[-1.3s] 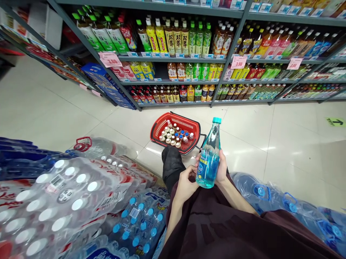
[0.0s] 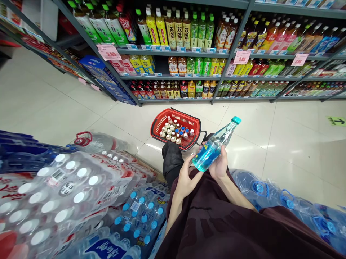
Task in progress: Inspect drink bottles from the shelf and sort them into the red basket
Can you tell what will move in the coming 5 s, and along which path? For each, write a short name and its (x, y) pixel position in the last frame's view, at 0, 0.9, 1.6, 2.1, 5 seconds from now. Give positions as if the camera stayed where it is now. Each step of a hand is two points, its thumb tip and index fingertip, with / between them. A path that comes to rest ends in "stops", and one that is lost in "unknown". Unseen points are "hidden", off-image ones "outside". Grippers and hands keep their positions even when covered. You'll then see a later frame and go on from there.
clear blue drink bottle with teal cap: (215, 146) (219, 155) (214, 154) (207, 156) outside
left hand: (203, 172)/(196, 155) (199, 169)/(205, 160) (207, 174)/(197, 154) (184, 161)/(204, 173) outside
right hand: (223, 144)/(209, 144) (234, 139)/(227, 137) (230, 138)/(225, 135) (224, 141)/(222, 135) (174, 20)/(173, 10)

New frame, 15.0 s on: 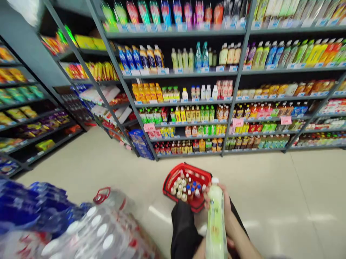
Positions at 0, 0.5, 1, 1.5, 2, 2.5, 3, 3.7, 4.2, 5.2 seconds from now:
pale green drink bottle with white cap: (216, 222) (222, 213) (222, 216) (222, 215) (222, 215) (214, 209) stops
left hand: (224, 236)/(221, 218) outside/(217, 212) outside/(218, 212) outside/(219, 214) (230, 258)/(218, 214) (224, 245)/(211, 210) (221, 243)/(208, 210) (227, 254)/(213, 212) (225, 247)/(211, 213) (227, 247)/(212, 210)
right hand: (217, 183)/(210, 188) (226, 182)/(219, 183) (226, 183)/(221, 183) (226, 183)/(220, 182) (227, 183)/(219, 181) (212, 184)/(211, 183) (216, 183)/(214, 182) (213, 183)/(210, 183) (221, 182)/(216, 181) (210, 187)/(211, 183)

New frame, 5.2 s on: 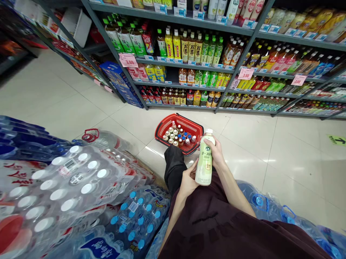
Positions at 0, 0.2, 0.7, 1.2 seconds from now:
left hand: (209, 183)/(199, 158) (209, 181)/(199, 158) (195, 172)/(200, 160) (199, 173)/(200, 162)
right hand: (203, 139)/(204, 136) (204, 139)/(204, 135) (201, 140)/(204, 136) (211, 136)/(208, 135)

